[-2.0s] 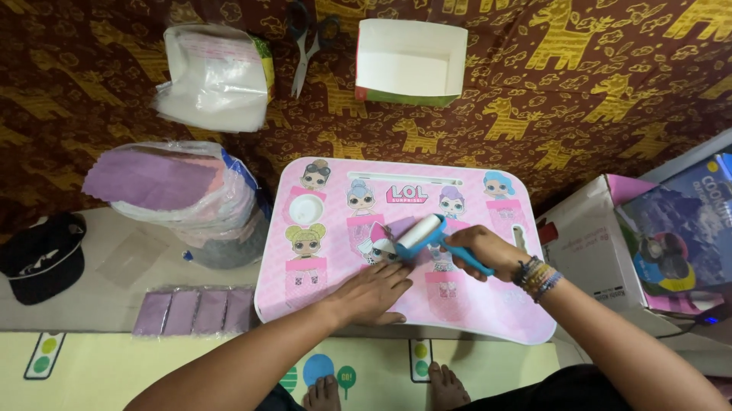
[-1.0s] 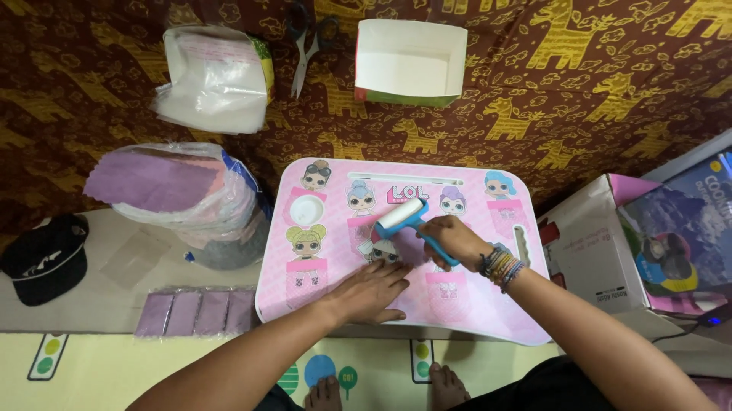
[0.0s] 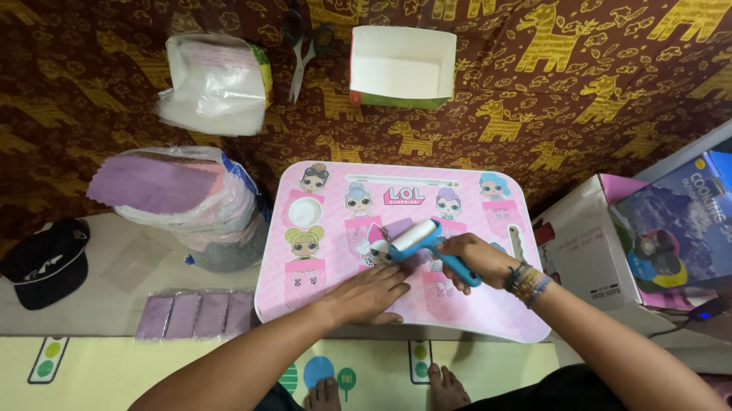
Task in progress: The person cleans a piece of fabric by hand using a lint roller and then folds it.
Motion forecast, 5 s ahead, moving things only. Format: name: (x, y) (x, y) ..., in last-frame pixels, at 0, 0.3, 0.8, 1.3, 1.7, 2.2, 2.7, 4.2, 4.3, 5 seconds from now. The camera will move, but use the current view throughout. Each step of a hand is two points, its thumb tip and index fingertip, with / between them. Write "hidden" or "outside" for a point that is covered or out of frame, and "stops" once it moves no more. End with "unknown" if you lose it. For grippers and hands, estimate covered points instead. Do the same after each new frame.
blue lint roller: (430, 245) (416, 233) (411, 222) (499, 96) (403, 104) (398, 112) stops
small clear plastic bag: hidden hidden hidden hidden hidden hidden hidden (326, 187) (363, 266) (383, 250)
left hand: (401, 322)/(407, 288) (405, 319)/(408, 285) (401, 315)/(405, 279) (402, 311)/(408, 273) (397, 309)/(405, 273) (396, 309)/(403, 273) (352, 244)/(351, 228) (321, 230)/(321, 235) (354, 283)/(356, 283) (359, 219)/(361, 218)
right hand: (440, 248)/(440, 263) (422, 233)/(423, 247) (418, 220)/(414, 234) (492, 128)/(479, 128) (402, 112)/(397, 130) (443, 114)/(408, 159) (487, 226)/(495, 240) (479, 245)/(482, 243) (473, 243)/(478, 238) (419, 230)/(405, 250)

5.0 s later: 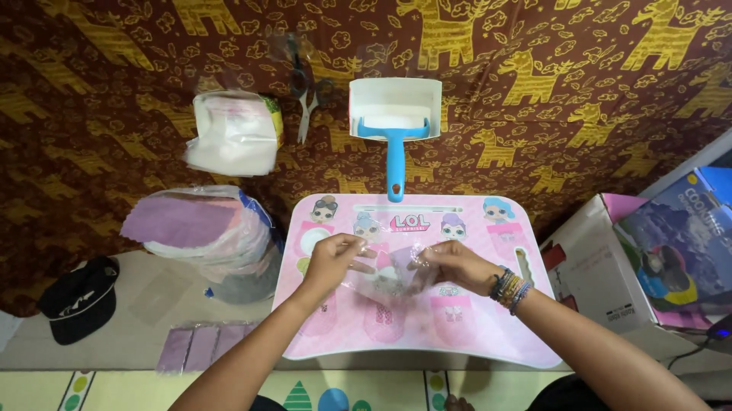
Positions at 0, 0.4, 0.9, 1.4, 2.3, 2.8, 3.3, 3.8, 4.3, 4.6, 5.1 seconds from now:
folded purple cloth: (408, 267) (408, 267) (408, 267) (408, 267) (408, 267) (408, 267) (408, 267) (387, 306) (391, 342) (426, 287) (453, 230)
small clear plastic bag: (389, 271) (398, 265) (400, 269) (399, 262) (393, 265) (392, 265) (397, 260) (387, 256) (391, 259) (389, 258) (400, 273)
left hand: (365, 243)/(367, 241) (379, 264)/(374, 248) (377, 261)/(380, 258) (376, 250)/(360, 221) (381, 261)/(373, 241) (384, 267)/(371, 249) (380, 257)/(371, 249) (376, 256)/(373, 248) (369, 255)/(370, 246) (369, 254)/(370, 246) (387, 262)/(385, 249)
right hand: (421, 250)/(409, 270) (425, 256)/(425, 257) (444, 223)/(423, 253) (426, 256)/(428, 224) (422, 260)/(419, 235) (419, 258)/(417, 244) (427, 253)/(422, 246) (376, 337)/(381, 291) (392, 355)/(385, 339) (416, 289)/(426, 296) (452, 227)/(455, 227)

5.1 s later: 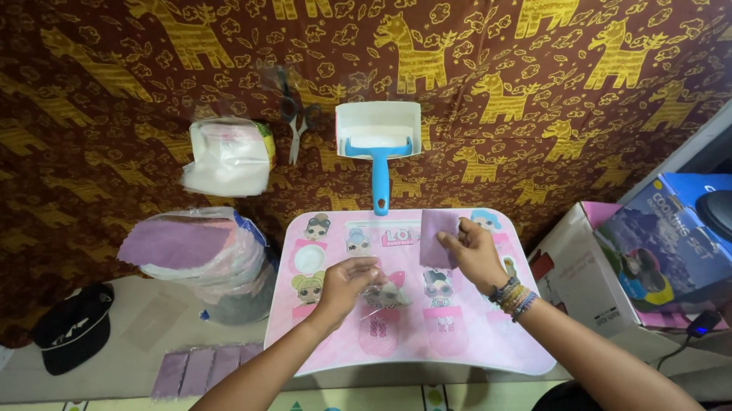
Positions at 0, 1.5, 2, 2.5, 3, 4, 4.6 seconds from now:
folded purple cloth: (440, 239) (411, 255) (411, 267) (414, 273) (410, 273) (401, 277) (391, 281)
left hand: (379, 273)/(377, 260) (372, 263)/(376, 258) (368, 260)/(380, 257) (368, 259)/(383, 254) (368, 255)/(378, 266) (371, 251)/(374, 272) (369, 249)/(386, 262)
right hand: (440, 237)/(443, 237) (418, 248)/(416, 240) (417, 255)/(414, 245) (415, 261)/(409, 248) (411, 264)/(407, 250) (410, 264)/(414, 251) (403, 250)/(406, 266)

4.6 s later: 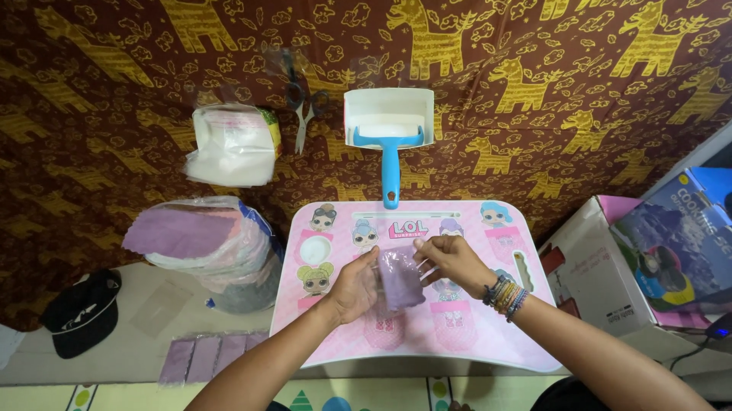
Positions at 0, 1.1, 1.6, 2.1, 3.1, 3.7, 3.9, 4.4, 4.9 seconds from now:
folded purple cloth: (401, 276) (399, 265) (394, 262) (398, 258) (387, 264) (377, 249) (377, 247) (394, 258) (407, 276)
small clear plastic bag: (401, 275) (399, 264) (397, 262) (399, 258) (395, 263) (389, 243) (389, 242) (397, 252) (407, 268)
left hand: (379, 242)/(396, 256) (386, 251)/(404, 260) (390, 257)/(405, 261) (393, 266)/(400, 261) (400, 262)/(406, 265) (378, 237)/(394, 251) (381, 237)/(403, 249) (387, 254)/(389, 247) (393, 263)/(394, 257)
right hand: (414, 244)/(416, 261) (416, 261)/(421, 252) (412, 269)/(406, 258) (421, 269)/(410, 252) (418, 280)/(398, 256) (420, 243)/(432, 234) (404, 255)/(395, 270) (416, 260)/(411, 258) (416, 264)/(412, 259)

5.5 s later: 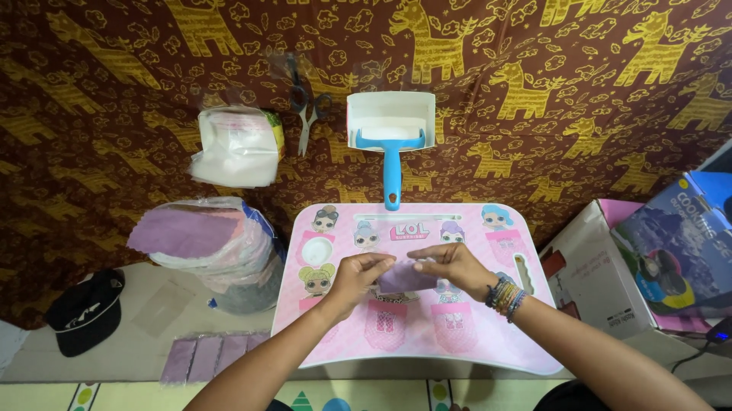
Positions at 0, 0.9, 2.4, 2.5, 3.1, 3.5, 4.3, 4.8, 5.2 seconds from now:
folded purple cloth: (406, 276) (407, 272) (404, 267) (403, 267) (402, 269) (404, 269) (404, 269) (400, 269) (404, 262)
left hand: (393, 259)/(394, 256) (384, 254)/(384, 250) (380, 252)/(381, 249) (381, 251)/(381, 248) (378, 255)/(379, 248) (377, 255)/(377, 248) (377, 257)/(376, 248) (382, 266)/(372, 238) (382, 273)/(376, 239)
right hand: (413, 263)/(408, 257) (422, 251)/(416, 251) (421, 246)/(413, 246) (420, 247)/(413, 246) (428, 250)/(421, 244) (430, 253)/(422, 244) (437, 252)/(424, 250) (432, 259)/(424, 250) (428, 264)/(420, 250)

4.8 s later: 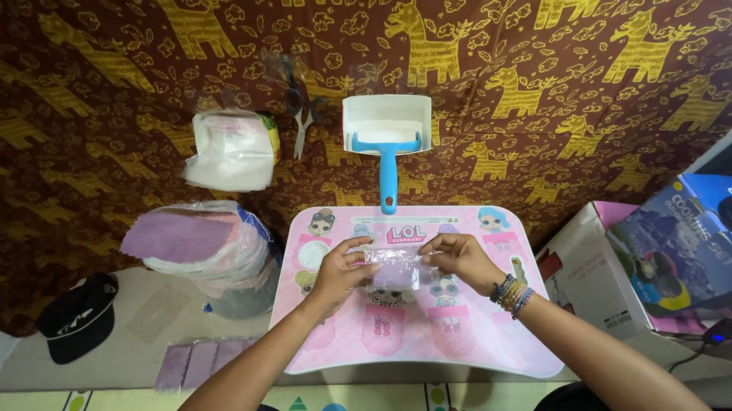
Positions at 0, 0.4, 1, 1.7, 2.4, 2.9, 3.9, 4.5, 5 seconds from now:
folded purple cloth: (397, 272) (401, 265) (398, 271) (400, 275) (398, 275) (277, 254) (220, 358) stops
small clear plastic bag: (397, 269) (401, 265) (398, 271) (400, 275) (398, 275) (277, 254) (220, 358) stops
left hand: (379, 269)/(369, 241) (379, 276)/(373, 242) (377, 268)/(376, 249) (384, 278)/(382, 254) (379, 269)/(380, 252) (248, 266)/(245, 253) (238, 376)/(230, 371) stops
right hand: (429, 262)/(421, 253) (425, 266)/(417, 253) (415, 271)/(401, 264) (419, 274)/(411, 258) (418, 272)/(411, 253) (433, 265)/(426, 242) (404, 272)/(411, 259) (411, 270)/(412, 259) (412, 271)/(411, 261)

